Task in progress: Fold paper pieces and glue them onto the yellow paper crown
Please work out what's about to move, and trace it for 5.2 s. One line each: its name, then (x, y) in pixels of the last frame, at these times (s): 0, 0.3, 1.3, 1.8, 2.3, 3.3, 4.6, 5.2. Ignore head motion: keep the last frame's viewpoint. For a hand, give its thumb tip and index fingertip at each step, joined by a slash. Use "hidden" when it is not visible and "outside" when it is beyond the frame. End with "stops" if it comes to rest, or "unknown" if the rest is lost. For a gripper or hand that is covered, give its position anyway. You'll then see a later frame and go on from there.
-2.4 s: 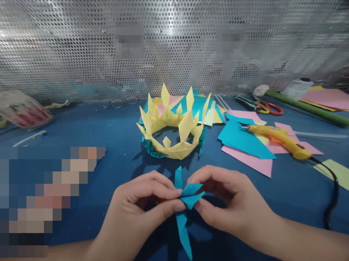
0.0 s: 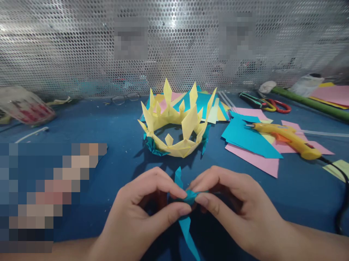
teal folded paper piece: (187, 199) (187, 207) (189, 206) (187, 190) (188, 191) (180, 197) (182, 184) (186, 177)
left hand: (189, 201)/(190, 200) (190, 206)/(190, 214) (189, 194)/(188, 196) (185, 184)/(189, 184) (186, 193)/(189, 188) (192, 202)/(195, 197) (173, 180)/(177, 186) (186, 197)/(186, 192)
right hand: (194, 194)/(193, 206) (193, 212)/(192, 217) (190, 177)/(187, 183) (196, 190)/(191, 183) (196, 193)/(202, 198) (190, 204)/(186, 208) (186, 196)/(185, 202) (188, 195)/(185, 205)

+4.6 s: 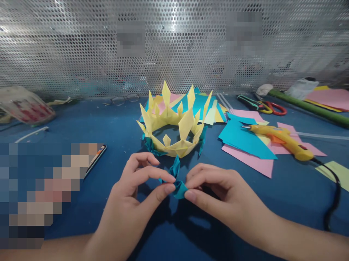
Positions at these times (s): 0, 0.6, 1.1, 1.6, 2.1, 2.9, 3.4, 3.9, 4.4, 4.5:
teal folded paper piece: (178, 183) (182, 176) (185, 180) (185, 181) (188, 189) (179, 186) (186, 190) (193, 194) (190, 199) (181, 188)
left hand: (170, 179)/(173, 184) (182, 196)/(181, 190) (182, 198)/(185, 198) (175, 196)/(186, 198) (178, 205)/(181, 211) (174, 174)/(167, 167) (179, 189)/(175, 180) (182, 193)/(178, 179) (183, 192)/(174, 180) (179, 189)/(170, 176)
right hand: (182, 194)/(181, 200) (183, 194)/(181, 203) (191, 196)/(199, 210) (190, 196)/(183, 198) (196, 202)/(193, 215) (191, 196)/(187, 212) (193, 187)/(182, 192) (187, 203)/(180, 181) (179, 217)/(185, 206) (185, 199)/(182, 202)

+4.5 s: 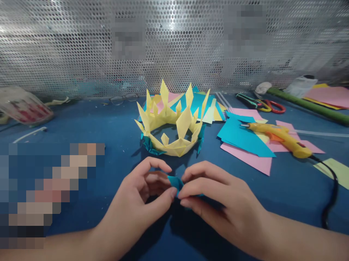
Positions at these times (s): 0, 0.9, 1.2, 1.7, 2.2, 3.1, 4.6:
teal folded paper piece: (179, 186) (181, 189) (180, 188) (181, 187) (181, 191) (184, 193) (186, 181)
left hand: (177, 187)/(168, 174) (175, 189)/(170, 167) (176, 188)/(171, 172) (180, 191)/(185, 191) (177, 191)/(183, 190) (183, 196)/(181, 204) (179, 191)/(183, 181)
right hand: (183, 197)/(180, 200) (189, 187)/(179, 193) (189, 189)/(180, 193) (189, 187)/(179, 191) (189, 188)/(180, 192) (204, 195)/(191, 202) (195, 193)/(192, 199)

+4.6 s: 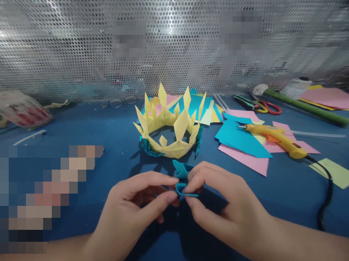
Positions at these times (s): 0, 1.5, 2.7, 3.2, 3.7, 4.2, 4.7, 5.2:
left hand: (176, 193)/(181, 183) (182, 187)/(174, 184) (178, 190)/(169, 189) (176, 192)/(161, 184) (176, 185)/(161, 182) (178, 194)/(161, 188) (178, 185)/(163, 180) (174, 181)/(159, 176)
right hand: (192, 194)/(189, 201) (187, 190)/(180, 194) (180, 211)/(177, 213) (174, 202)/(184, 215) (178, 193)/(189, 212) (180, 194)/(187, 213) stops

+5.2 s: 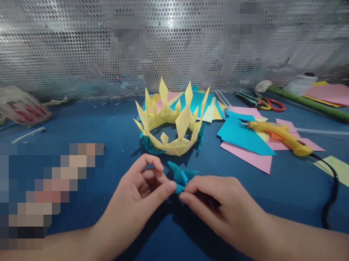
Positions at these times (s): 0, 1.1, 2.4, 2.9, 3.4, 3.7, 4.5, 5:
teal folded paper piece: (181, 180) (180, 184) (177, 204) (179, 203) (178, 198) (180, 200) (182, 204) (179, 211)
left hand: (176, 179)/(161, 174) (182, 198)/(180, 207) (171, 207)/(173, 204) (167, 199)/(178, 213) (170, 197)/(184, 219) (172, 203)/(179, 225) (169, 207)/(185, 233) (190, 233)/(189, 211)
right hand: (182, 194)/(189, 211) (185, 196)/(183, 195) (191, 213)/(187, 223) (188, 216)/(187, 216) (199, 207)/(193, 222) (202, 222)/(196, 246) (194, 241)/(198, 257) (203, 209)/(208, 237)

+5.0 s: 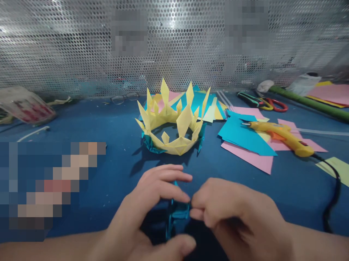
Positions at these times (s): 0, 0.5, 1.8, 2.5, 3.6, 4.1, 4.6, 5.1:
teal folded paper piece: (179, 209) (190, 192) (182, 188) (183, 186) (177, 190) (172, 206) (171, 209) (174, 205)
left hand: (190, 230)/(189, 209) (174, 185)/(176, 190) (175, 191)/(184, 193) (174, 189)/(176, 197) (171, 192)/(176, 209) (179, 207)/(182, 210) (177, 202)/(186, 196) (181, 208)/(190, 191)
right hand: (203, 206)/(207, 233) (193, 175)/(187, 166) (188, 196)/(185, 197) (190, 189)/(189, 196) (188, 192)/(185, 196) (190, 190)/(188, 205) (186, 195)/(189, 209) (184, 188)/(182, 174)

